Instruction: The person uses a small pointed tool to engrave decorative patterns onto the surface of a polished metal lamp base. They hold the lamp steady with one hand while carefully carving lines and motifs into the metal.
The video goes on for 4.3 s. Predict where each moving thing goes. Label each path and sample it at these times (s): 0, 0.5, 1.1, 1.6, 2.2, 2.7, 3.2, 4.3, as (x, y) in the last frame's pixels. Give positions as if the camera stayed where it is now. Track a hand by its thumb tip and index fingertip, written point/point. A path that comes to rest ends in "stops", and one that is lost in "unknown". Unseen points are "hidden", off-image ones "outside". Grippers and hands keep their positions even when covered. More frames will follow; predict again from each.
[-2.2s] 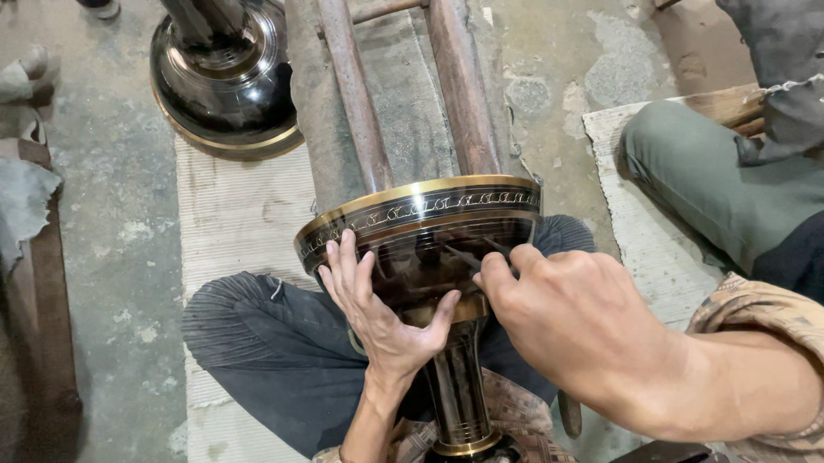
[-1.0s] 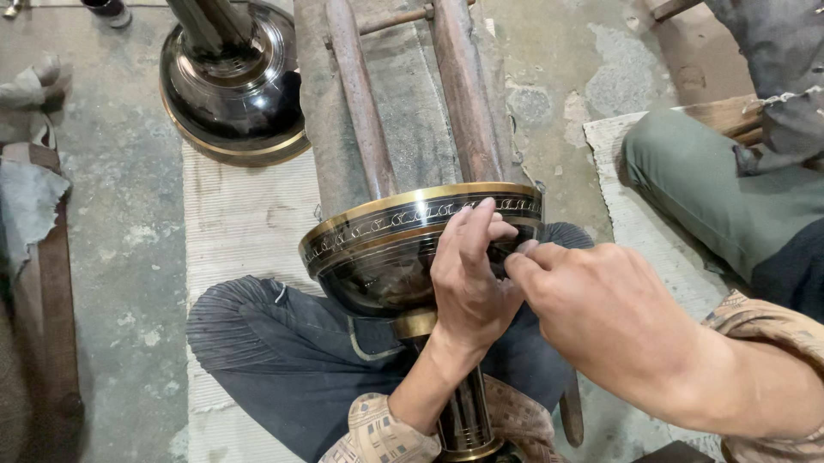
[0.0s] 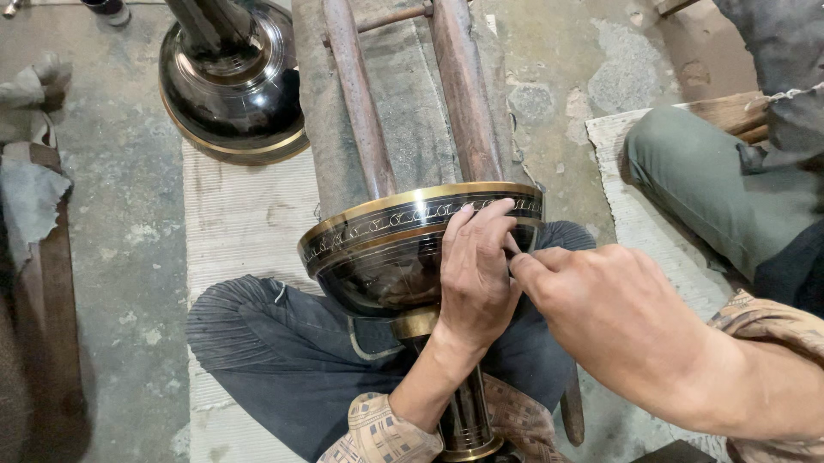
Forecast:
black and brass lamp base with engraved band: (422, 264) (429, 263) (428, 263) (428, 262) (426, 262) (428, 261) (435, 258) (442, 255)
pointed metal divider tool: (512, 255) (500, 268) (492, 268) (487, 268) (485, 269) (494, 270) (529, 263) (536, 233)
left hand: (510, 234)/(508, 213) (477, 284)/(373, 232) (476, 286)/(377, 233) (475, 285)/(377, 234) (475, 285)/(376, 234) (474, 285)/(377, 232) (473, 285)/(388, 229) (465, 283)/(388, 229)
right hand: (555, 293)/(530, 275) (547, 297)/(525, 277) (532, 295)/(512, 266) (520, 298)/(511, 276) (517, 297)/(514, 287) (518, 299)/(522, 285) (544, 293)/(536, 243) (571, 244)/(519, 231)

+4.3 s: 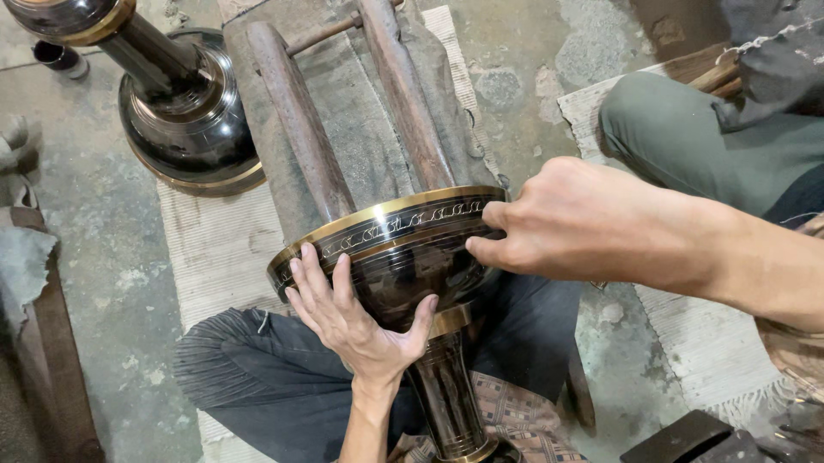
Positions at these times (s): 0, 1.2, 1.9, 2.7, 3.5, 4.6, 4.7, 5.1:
pointed metal divider tool: (492, 235) (493, 281) (486, 289) (493, 290) (528, 203) (524, 253) (526, 254) (516, 255)
left hand: (432, 293)/(338, 254) (425, 297)/(343, 252) (423, 298)/(339, 254) (424, 300)/(340, 255) (280, 279)/(285, 261) (466, 297)/(464, 262) (463, 293)/(462, 254) (464, 292)/(463, 254)
right hand: (529, 242)/(475, 234) (495, 304)/(477, 252) (486, 313)/(481, 260) (487, 312)/(480, 259) (507, 221)/(517, 201) (520, 281)/(524, 232) (516, 279)/(519, 230) (511, 278)/(511, 231)

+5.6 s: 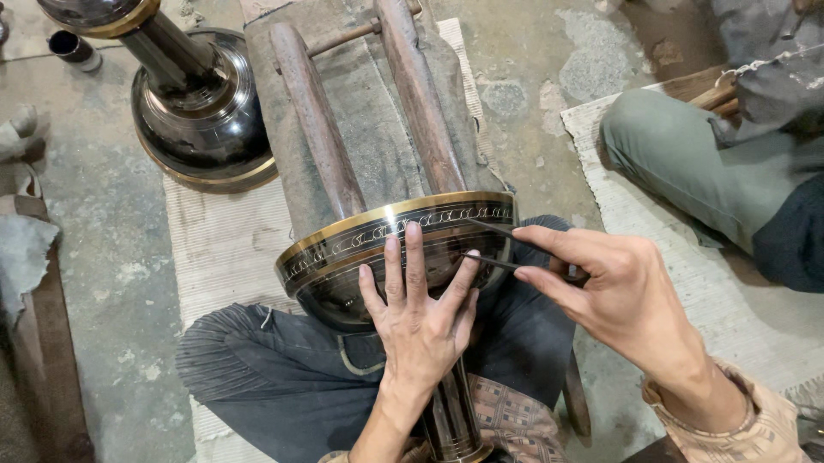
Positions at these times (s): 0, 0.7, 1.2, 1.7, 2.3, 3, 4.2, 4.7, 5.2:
black and brass lamp base with engraved band: (408, 271) (407, 276) (403, 279) (404, 279) (406, 273) (407, 264) (400, 267) (405, 262) (419, 257)
pointed metal divider tool: (525, 251) (470, 272) (457, 276) (470, 272) (505, 278) (505, 278) (490, 272) (472, 279) hidden
left hand: (473, 291)/(475, 249) (420, 306)/(379, 289) (423, 305)/(378, 284) (422, 305)/(377, 284) (383, 274)/(317, 231) (383, 267)/(315, 223) (380, 246)/(326, 214) (373, 250)/(319, 218) (376, 250)/(322, 220)
right hand: (523, 275)/(523, 229) (515, 299)/(488, 265) (499, 303)/(472, 269) (516, 301)/(478, 264) (511, 304)/(497, 267) (523, 290)/(497, 240) (534, 323)/(474, 279) (528, 318)/(484, 251) (520, 258)/(479, 235)

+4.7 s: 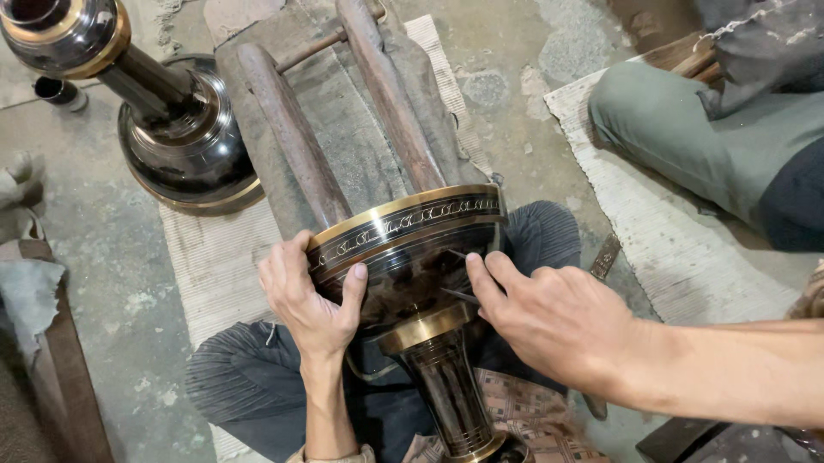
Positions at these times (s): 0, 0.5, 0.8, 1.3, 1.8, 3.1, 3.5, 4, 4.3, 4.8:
pointed metal divider tool: (467, 280) hidden hidden hidden (519, 186) (515, 251) (514, 251) (513, 250) (509, 254) (430, 280)
left hand: (367, 261)/(311, 235) (370, 261)/(314, 236) (373, 261)/(316, 236) (370, 272)/(306, 234) (450, 399)/(397, 352) (472, 293)/(464, 255) (471, 291)/(462, 253) (472, 292)/(463, 254) (472, 295)/(461, 255) (435, 314)/(397, 304)
right hand: (526, 314)/(476, 251) (512, 256)/(470, 236) (498, 250)/(497, 231) (511, 259)/(494, 246) (508, 209)/(503, 186) (517, 281)/(509, 227) (514, 278)/(501, 226) (515, 279)/(497, 227) (510, 279)/(488, 228) (464, 299)/(466, 282)

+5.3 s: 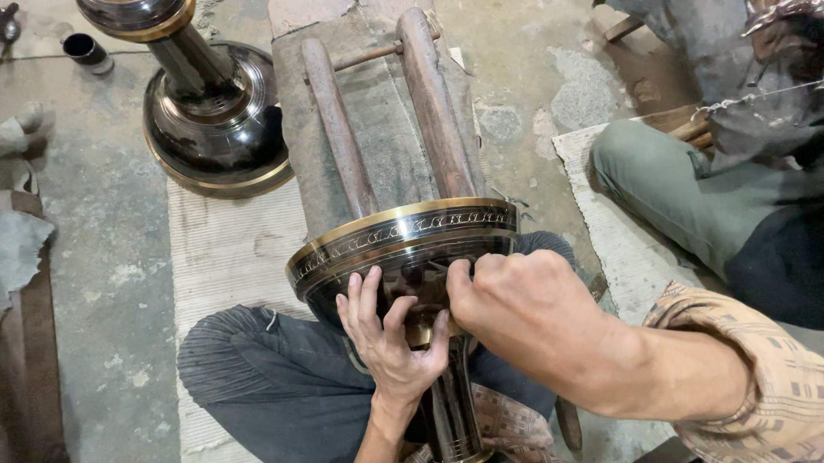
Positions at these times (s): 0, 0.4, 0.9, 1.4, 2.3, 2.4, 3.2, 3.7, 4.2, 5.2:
black and brass lamp base with engraved band: (412, 277) (412, 275) (418, 275) (423, 268) (424, 263) (424, 262) (427, 262) (409, 276) (408, 279) (423, 273)
pointed metal divider tool: (445, 275) (454, 285) (470, 277) (479, 278) (489, 273) (489, 267) (520, 239) (533, 228) (536, 221) (529, 255)
left hand: (442, 311)/(410, 295) (442, 312)/(409, 294) (356, 253)/(330, 218) (363, 238)/(346, 211) (366, 237)/(349, 212) (364, 237)/(349, 212) (365, 240)/(338, 209) (442, 406)/(384, 365) (431, 423)/(429, 374) (480, 300)/(478, 257)
right hand: (479, 298)/(476, 274) (490, 308)/(495, 295) (518, 322)/(463, 259) (520, 320)/(471, 277) (541, 309)/(495, 256) (546, 291)/(495, 248) (511, 250)/(478, 234) (517, 250)/(519, 229) (505, 246)/(529, 218) (526, 281)/(521, 234)

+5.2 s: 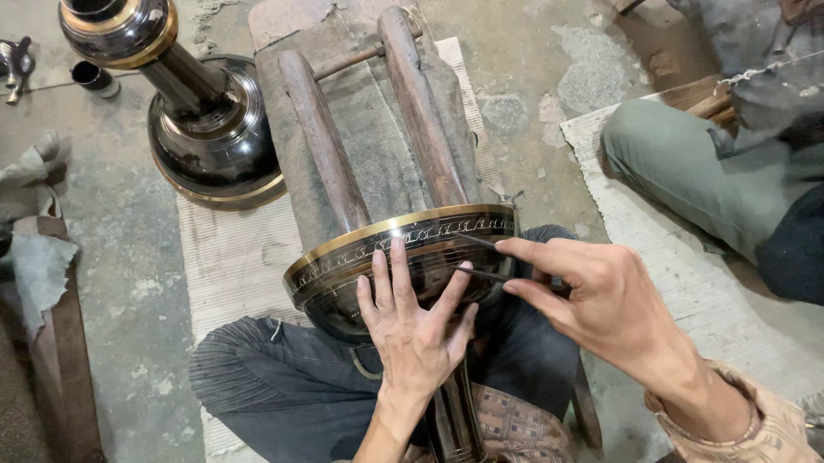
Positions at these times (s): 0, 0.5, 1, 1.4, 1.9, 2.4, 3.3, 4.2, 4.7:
pointed metal divider tool: (512, 264) (508, 266) (448, 280) (440, 279) (451, 289) (460, 295) (478, 278) (520, 274) (536, 219)
left hand: (473, 307)/(465, 264) (472, 307)/(463, 266) (427, 356)/(395, 354) (433, 373)/(402, 365) (424, 362)/(394, 354) (386, 284)/(342, 237) (404, 275)/(366, 223) (402, 285)/(338, 240) (440, 405)/(381, 361)
right hand: (511, 291)/(502, 241) (504, 291)/(496, 243) (478, 315)/(448, 270) (465, 315)/(445, 274) (494, 324)/(468, 289) (494, 350)/(456, 293) (530, 307)/(480, 261) (541, 301)/(493, 242) (516, 243)/(520, 223)

